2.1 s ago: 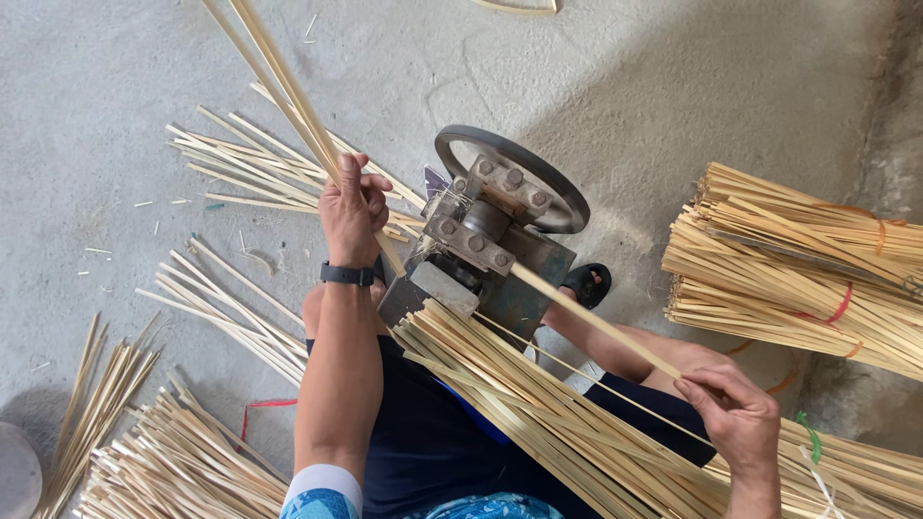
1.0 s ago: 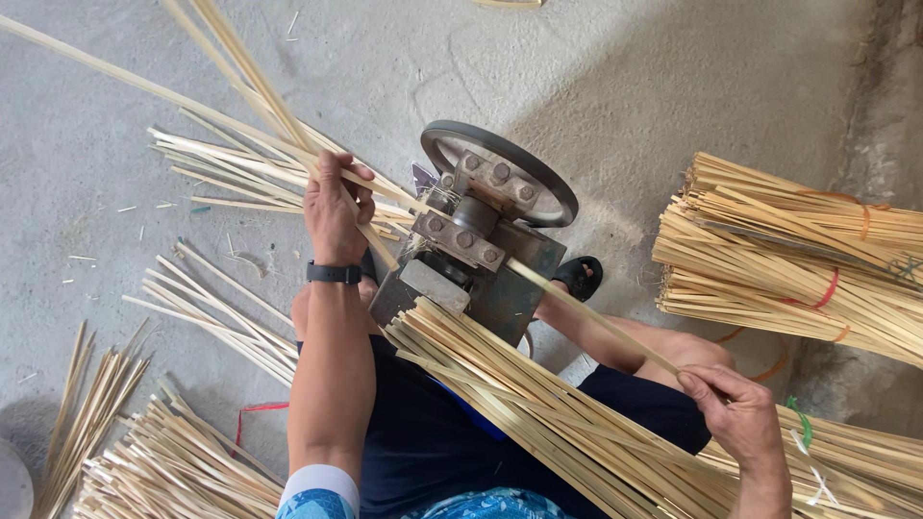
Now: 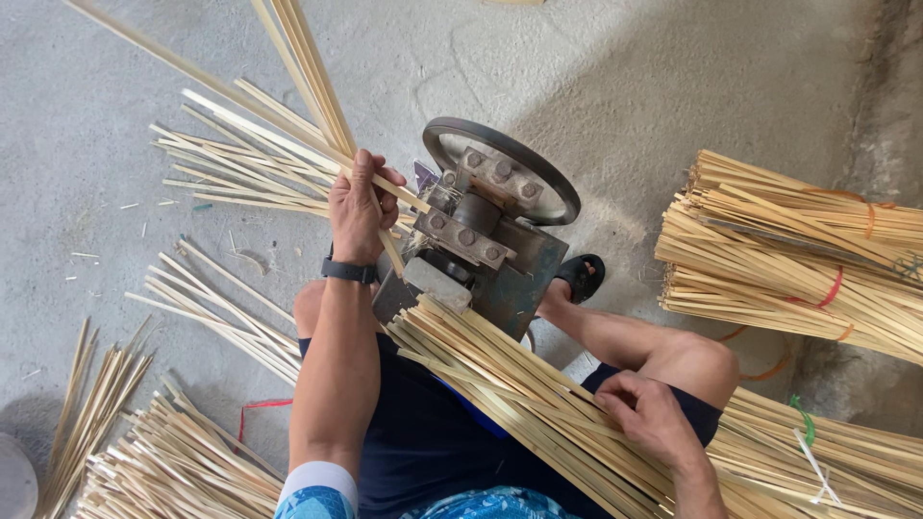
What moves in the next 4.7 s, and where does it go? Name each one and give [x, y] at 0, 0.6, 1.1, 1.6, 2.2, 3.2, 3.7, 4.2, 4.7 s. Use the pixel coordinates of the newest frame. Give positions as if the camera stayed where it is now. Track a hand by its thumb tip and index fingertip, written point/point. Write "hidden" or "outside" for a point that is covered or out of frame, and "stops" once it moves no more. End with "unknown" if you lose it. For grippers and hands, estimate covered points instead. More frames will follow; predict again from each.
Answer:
bunch of shaved bamboo strips: [320, 101] [245, 98] [306, 98] [308, 98] [222, 108] [296, 97] [232, 101] [310, 98] [293, 97]
thin bamboo strip: hidden [649, 379] [615, 323] [275, 126] hidden hidden hidden hidden hidden
thin bamboo strip: hidden hidden hidden hidden [665, 363] [217, 105] hidden hidden hidden
thin bamboo strip: hidden hidden hidden hidden hidden [654, 374] [643, 350] [387, 185] [209, 89]
left hand: [359, 155]/[380, 164] [305, 152]/[335, 158] [363, 158]/[370, 165] [351, 153]/[369, 159] [294, 157]/[321, 157] [342, 157]/[361, 161] [296, 156]/[323, 156] [349, 153]/[365, 161] [332, 152]/[352, 156]
right hand: [598, 397]/[600, 394] [649, 386]/[649, 373] [633, 349]/[635, 328] [609, 395]/[611, 386] [684, 388]/[685, 374] [655, 385]/[659, 370] [660, 358]/[661, 351] [625, 375]/[634, 359] [690, 395]/[695, 386]

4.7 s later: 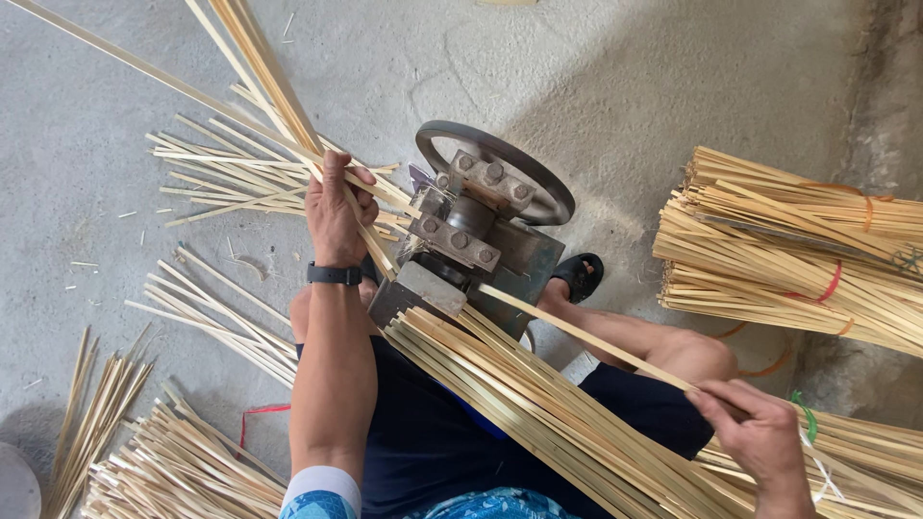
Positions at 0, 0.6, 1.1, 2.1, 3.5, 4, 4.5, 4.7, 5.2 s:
bunch of shaved bamboo strips: [286, 104] [285, 109] [296, 106] [298, 103] [292, 105] [291, 103] [245, 105] [212, 113] [293, 101]
thin bamboo strip: [671, 379] [589, 310] [227, 133] hidden hidden hidden hidden hidden hidden
thin bamboo strip: hidden hidden [635, 388] [365, 181] hidden hidden hidden hidden hidden
thin bamboo strip: hidden hidden hidden hidden [606, 319] [230, 104] [182, 102] hidden hidden
thin bamboo strip: hidden hidden hidden hidden hidden hidden [635, 398] [649, 384] [599, 313]
left hand: [326, 157]/[346, 161] [339, 163]/[348, 168] [342, 157]/[352, 165] [351, 160]/[358, 166] [361, 170]/[348, 162] [350, 160]/[352, 160] [307, 154]/[316, 160] [294, 155]/[306, 166] [364, 171]/[358, 163]
right hand: [691, 392]/[695, 383] [645, 348]/[652, 334] [620, 394]/[620, 387] [615, 384]/[622, 364] [633, 333]/[632, 321] [582, 397]/[582, 389] [613, 390]/[611, 385] [647, 387]/[652, 380] [632, 335]/[633, 324]

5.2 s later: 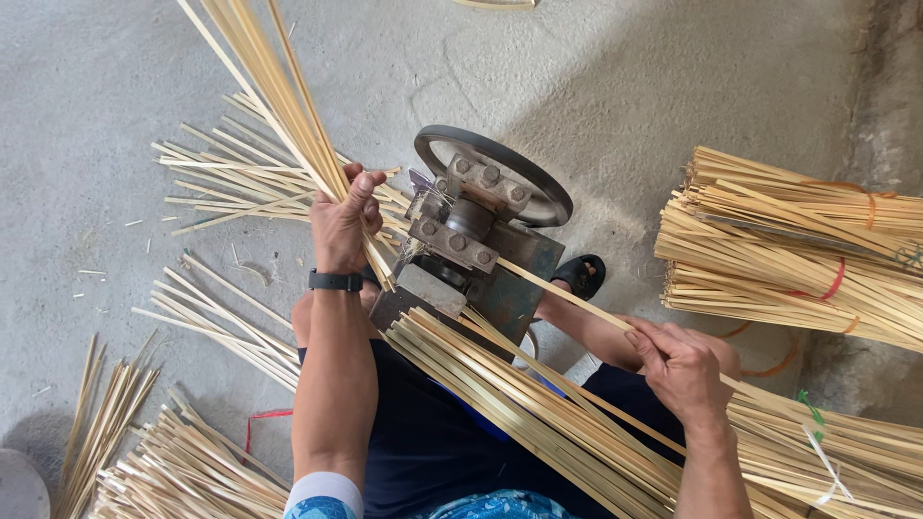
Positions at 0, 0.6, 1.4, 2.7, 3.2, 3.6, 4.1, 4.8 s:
bunch of shaved bamboo strips: [291, 108] [290, 108] [246, 116] [235, 115] [286, 109] [283, 108] [287, 109] [276, 114]
loose bundle of bamboo strips: [565, 432] [565, 432] [565, 432] [565, 432] [565, 432] [570, 419] [576, 413] [576, 413]
thin bamboo strip: [598, 313] [211, 124] hidden hidden hidden hidden hidden hidden
thin bamboo strip: hidden [627, 410] [636, 339] hidden hidden hidden hidden hidden
thin bamboo strip: hidden hidden hidden [635, 336] [334, 173] [221, 114] [223, 110] hidden
thin bamboo strip: hidden hidden hidden hidden hidden hidden [643, 392] [612, 318]
left hand: [363, 176]/[357, 168] [356, 169]/[357, 170] [329, 166]/[333, 173] [325, 167]/[329, 176] [358, 170]/[357, 172] [357, 170]/[354, 170] [356, 168]/[353, 166] [343, 171]/[342, 169]
right hand: [632, 335]/[632, 323] [589, 395]/[595, 390] [623, 341]/[626, 322] [642, 347]/[645, 334] [579, 398]/[617, 348] [556, 441]/[564, 376] [610, 378]/[613, 366] [617, 337]/[624, 314]

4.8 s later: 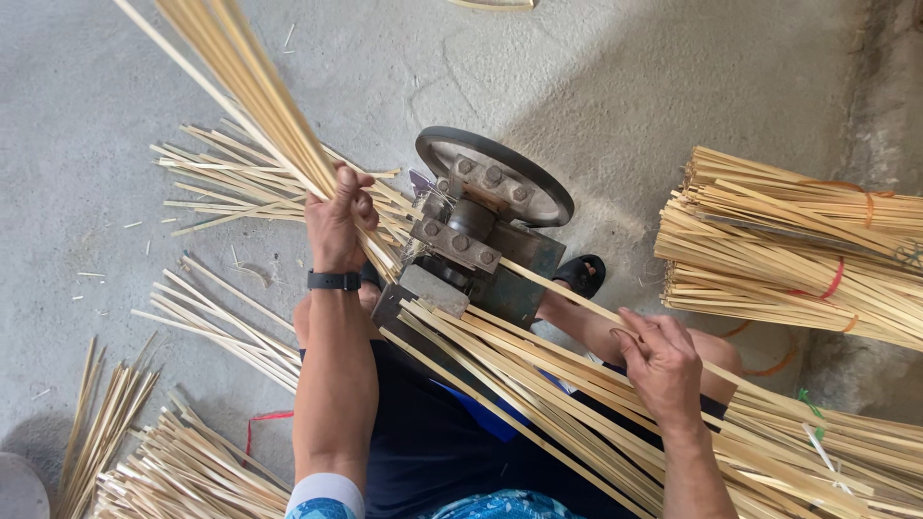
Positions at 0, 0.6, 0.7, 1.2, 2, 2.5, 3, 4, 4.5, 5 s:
bunch of shaved bamboo strips: [277, 112] [284, 106] [270, 104] [230, 114] [270, 102] [204, 118] [295, 109] [222, 115] [286, 111] [258, 116]
thin bamboo strip: [613, 317] [215, 131] [208, 129] hidden hidden hidden hidden hidden hidden hidden
thin bamboo strip: hidden [649, 378] [657, 376] [637, 328] [220, 104] hidden hidden hidden hidden hidden
thin bamboo strip: hidden hidden hidden hidden [644, 400] [671, 360] [590, 306] hidden hidden hidden
thin bamboo strip: hidden hidden hidden hidden hidden hidden hidden [637, 337] [360, 185] [207, 123]
left hand: [344, 170]/[343, 168] [351, 165]/[350, 164] [342, 164]/[344, 164] [316, 163]/[320, 170] [348, 165]/[339, 158] [304, 160]/[299, 154] [369, 177]/[358, 170] [318, 164]/[316, 164] [362, 173]/[352, 165] [329, 163]/[335, 166]
right hand: [618, 336]/[625, 313] [626, 380]/[627, 373] [646, 380]/[645, 373] [634, 334]/[636, 323] [621, 387]/[621, 379] [681, 374]/[680, 364] [637, 344]/[641, 322] [645, 337]/[644, 330] [621, 364]/[628, 347] [677, 376]/[676, 369]

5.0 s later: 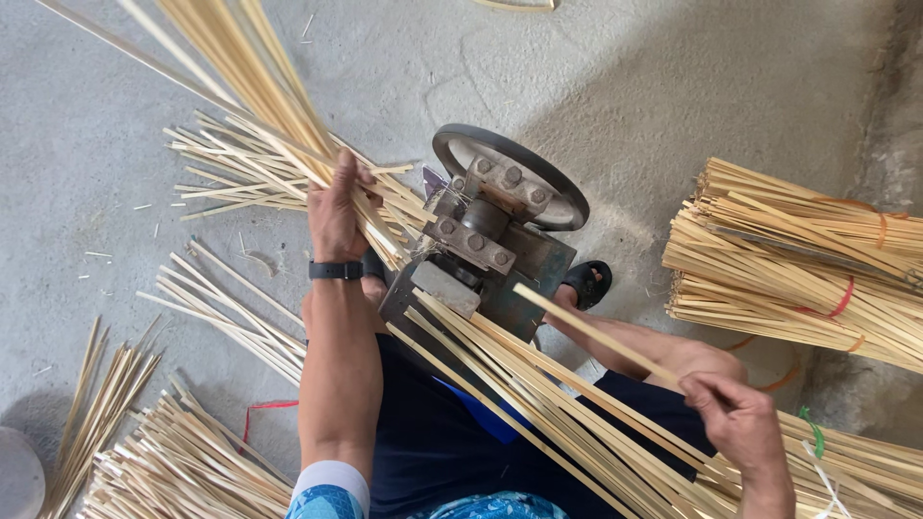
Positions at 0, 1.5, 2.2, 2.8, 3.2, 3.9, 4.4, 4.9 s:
bunch of shaved bamboo strips: [281, 104] [258, 103] [315, 102] [263, 111] [308, 105] [257, 112] [309, 108] [294, 106]
thin bamboo strip: hidden [643, 341] [272, 103] hidden hidden hidden hidden hidden
thin bamboo strip: hidden [625, 418] [637, 408] [634, 335] [371, 173] hidden hidden hidden
thin bamboo strip: hidden hidden hidden hidden hidden [676, 365] [538, 280] [228, 93]
left hand: [348, 155]/[353, 158] [342, 154]/[343, 158] [380, 166]/[375, 156] [341, 158]/[343, 156] [388, 177]/[365, 157] [335, 154]/[343, 161] [383, 174]/[364, 156] [366, 163]/[358, 153]
right hand: [682, 387]/[681, 379] [655, 349]/[654, 341] [625, 405]/[620, 399] [646, 355]/[647, 337] [615, 383]/[623, 366] [695, 377]/[697, 371] [647, 352]/[652, 343] [594, 424]/[597, 418]

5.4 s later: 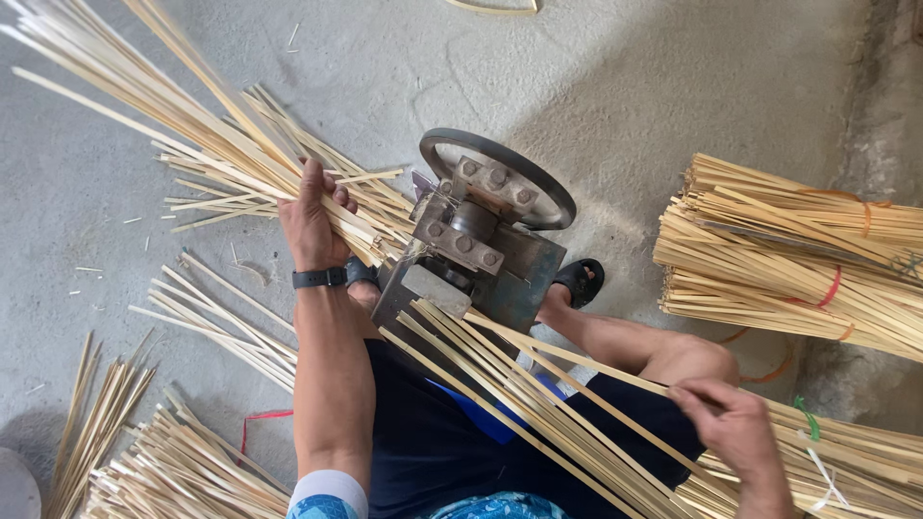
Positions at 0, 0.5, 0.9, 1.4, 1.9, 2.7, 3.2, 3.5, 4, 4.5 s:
bunch of shaved bamboo strips: [216, 130] [297, 118] [303, 116] [270, 124] [284, 123] [272, 125] [290, 121] [300, 116] [262, 122] [283, 121]
thin bamboo strip: [663, 389] [653, 352] [414, 212] hidden hidden hidden hidden hidden hidden hidden
thin bamboo strip: [635, 422] [635, 422] [635, 422] [679, 382] [564, 300] hidden hidden hidden hidden hidden
thin bamboo strip: hidden hidden hidden hidden hidden [665, 383] [586, 311] [379, 195] hidden hidden
thin bamboo strip: hidden hidden hidden hidden hidden hidden hidden hidden [651, 395] [618, 325]
left hand: [310, 166]/[308, 161] [382, 185]/[360, 165] [380, 179]/[365, 163] [336, 168]/[339, 165] [369, 185]/[346, 168] [341, 169]/[341, 167] [377, 188]/[366, 173] [384, 182]/[376, 177] [332, 168]/[339, 172] [361, 187]/[348, 173]
right hand: [673, 396]/[673, 388] [679, 362]/[679, 362] [630, 364]/[638, 352] [681, 396]/[682, 383] [645, 350]/[646, 336] [677, 387]/[676, 382] [653, 348]/[656, 345] [608, 388]/[615, 371] [645, 400]/[642, 390] [641, 347]/[643, 332]

